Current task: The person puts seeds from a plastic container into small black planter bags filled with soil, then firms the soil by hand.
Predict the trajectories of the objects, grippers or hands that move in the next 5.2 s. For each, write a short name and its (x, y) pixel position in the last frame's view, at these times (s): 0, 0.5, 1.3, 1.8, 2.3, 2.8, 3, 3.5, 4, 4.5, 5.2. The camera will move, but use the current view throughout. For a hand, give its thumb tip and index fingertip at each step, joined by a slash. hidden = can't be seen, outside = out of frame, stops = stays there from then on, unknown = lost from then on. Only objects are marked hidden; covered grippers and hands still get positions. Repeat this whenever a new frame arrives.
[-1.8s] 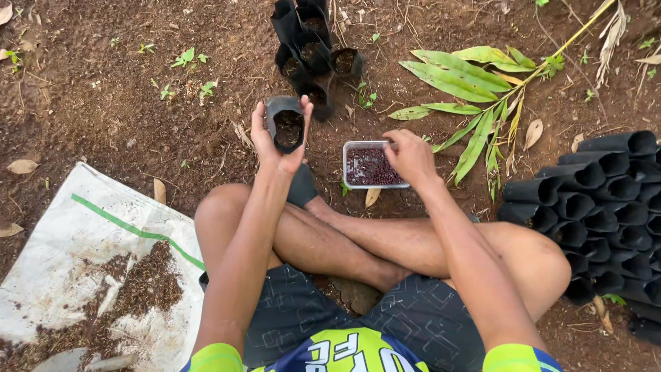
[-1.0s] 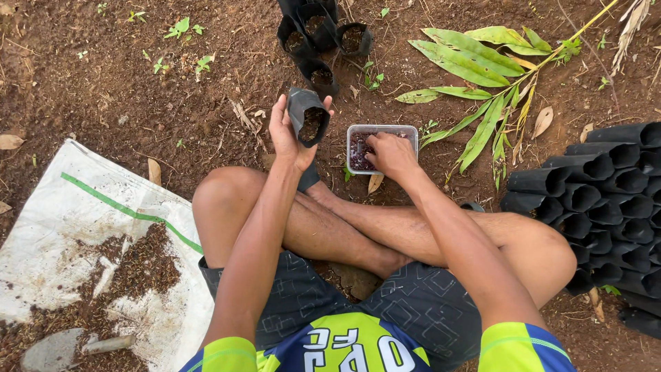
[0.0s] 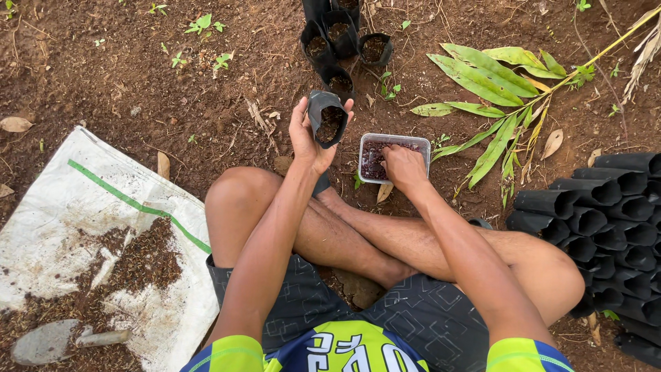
black planter bag with soil: (326, 119) (327, 119) (326, 120) (326, 120) (326, 121) (337, 123) (340, 135) (351, 133) (363, 132) (365, 126) (381, 137)
left hand: (307, 98)/(326, 99) (308, 98)/(327, 99) (307, 99)/(326, 100) (307, 100)/(326, 100) (307, 100)/(326, 101) (319, 105)/(336, 107) (326, 116)/(340, 119) (335, 121)/(351, 122) (341, 126)/(356, 131) (342, 124)/(360, 123) (355, 124)/(372, 125)
right hand: (386, 165)/(388, 160) (387, 163)/(389, 161) (386, 160)/(385, 158) (383, 163)/(382, 161) (382, 157)/(384, 154) (360, 136)/(352, 131) (353, 133)/(343, 125) (359, 155)/(354, 157) (374, 146)/(368, 143) (382, 145)/(376, 137) (382, 163)/(391, 162)

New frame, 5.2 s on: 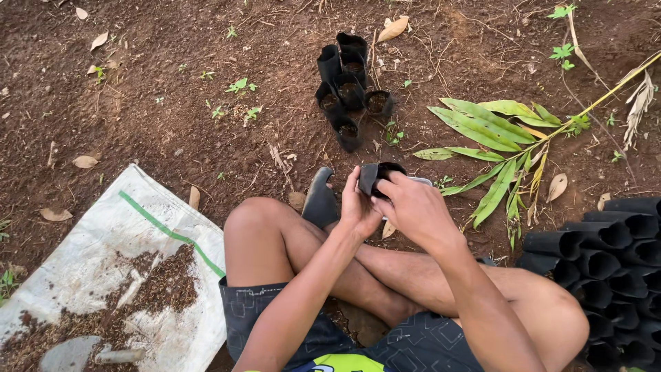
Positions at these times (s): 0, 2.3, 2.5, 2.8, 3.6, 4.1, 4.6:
black planter bag with soil: (379, 179) (421, 172) (423, 172) (422, 174) (425, 169) (395, 172) (403, 168)
right hand: (375, 200)/(384, 200) (427, 177)/(425, 175) (428, 178)/(426, 176) (426, 179)/(425, 180) (426, 177)/(426, 184) (394, 205)/(395, 201) (418, 189)/(411, 180)

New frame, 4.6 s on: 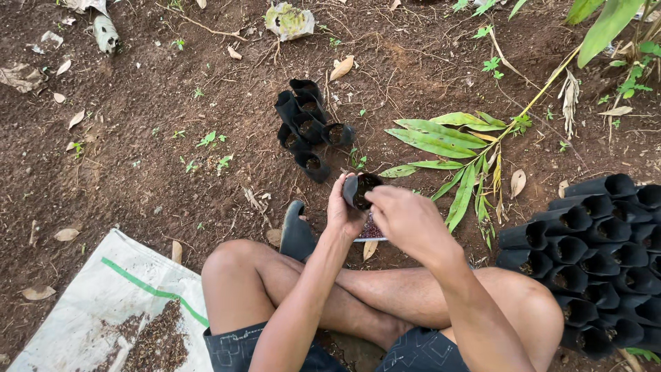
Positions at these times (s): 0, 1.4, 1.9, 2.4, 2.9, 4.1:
black planter bag with soil: (362, 191) (547, 197) (526, 209) stops
left hand: (346, 175)/(353, 176) (480, 200)/(482, 198) (419, 195)/(421, 188) (325, 181)/(327, 173) (301, 186)/(306, 177) (109, 301)/(98, 297)
right hand: (375, 208)/(370, 201) (571, 203)/(568, 195) (541, 210)/(540, 205) (503, 186)/(505, 181) (380, 201)/(383, 198) (373, 226)/(373, 222)

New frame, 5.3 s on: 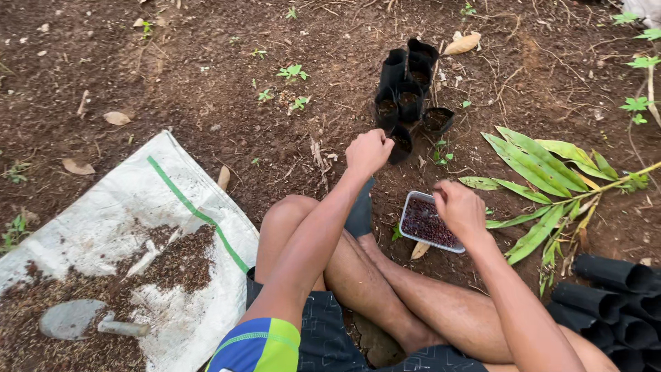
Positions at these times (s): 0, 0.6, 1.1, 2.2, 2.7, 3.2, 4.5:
black planter bag with soil: (399, 145) (396, 149) (387, 137) (377, 143) (379, 142) stops
left hand: (387, 141)/(383, 149) (382, 130)/(378, 143) (365, 122)/(375, 135) (366, 122)/(381, 124) (364, 123)/(382, 125) (365, 125)/(385, 127) (370, 125)/(387, 129)
right hand: (434, 196)/(435, 192) (410, 146)/(407, 145) (410, 134)/(403, 130) (350, 165)/(375, 139) (349, 165)/(373, 143) (351, 162)/(375, 144) (359, 155)/(381, 144)

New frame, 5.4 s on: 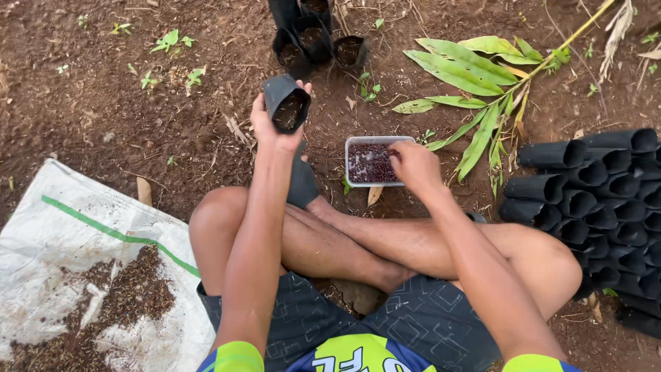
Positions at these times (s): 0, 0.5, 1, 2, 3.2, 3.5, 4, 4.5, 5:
black planter bag with soil: (286, 103) (296, 103) (303, 102) (310, 105) (330, 114) (349, 118) (574, 89) (560, 126) (560, 126)
left hand: (265, 92)/(283, 85) (269, 92)/(290, 86) (273, 87)/(295, 84) (287, 92)/(304, 93) (314, 96)/(329, 104) (333, 108)/(352, 110) (347, 116)/(355, 113) (339, 107)/(340, 102) (326, 90)/(329, 86)
right hand: (392, 158)/(391, 151) (387, 168)/(387, 162) (386, 166)/(386, 167) (309, 105)/(306, 103) (346, 100)/(355, 111) (375, 108)/(369, 109) (593, 106)/(596, 79) (491, 169)/(480, 121) (470, 146)/(470, 108)

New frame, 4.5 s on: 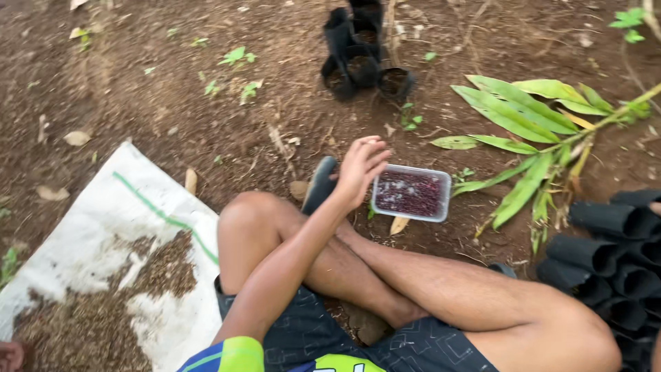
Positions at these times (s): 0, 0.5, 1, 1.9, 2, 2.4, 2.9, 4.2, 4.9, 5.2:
black planter bag with soil: hidden hidden outside outside outside (28, 290) outside (255, 128) (227, 146) (120, 176)
left hand: (375, 143)/(377, 137) (363, 126)/(368, 121) (208, 106)/(188, 95) (168, 216)/(164, 209) (155, 237)/(147, 235) (102, 251)/(94, 271) (120, 185)/(118, 189) (300, 123)/(318, 134) (291, 122)/(315, 123) (220, 131)/(249, 120)
right hand: (540, 227)/(534, 172) (515, 200)/(522, 159) (509, 160)/(520, 146) (413, 185)/(418, 180) (417, 185)/(421, 180) (411, 190)/(416, 185) (350, 166)/(353, 157) (331, 126)/(327, 129) (312, 159)/(319, 163) (281, 186)/(270, 166)

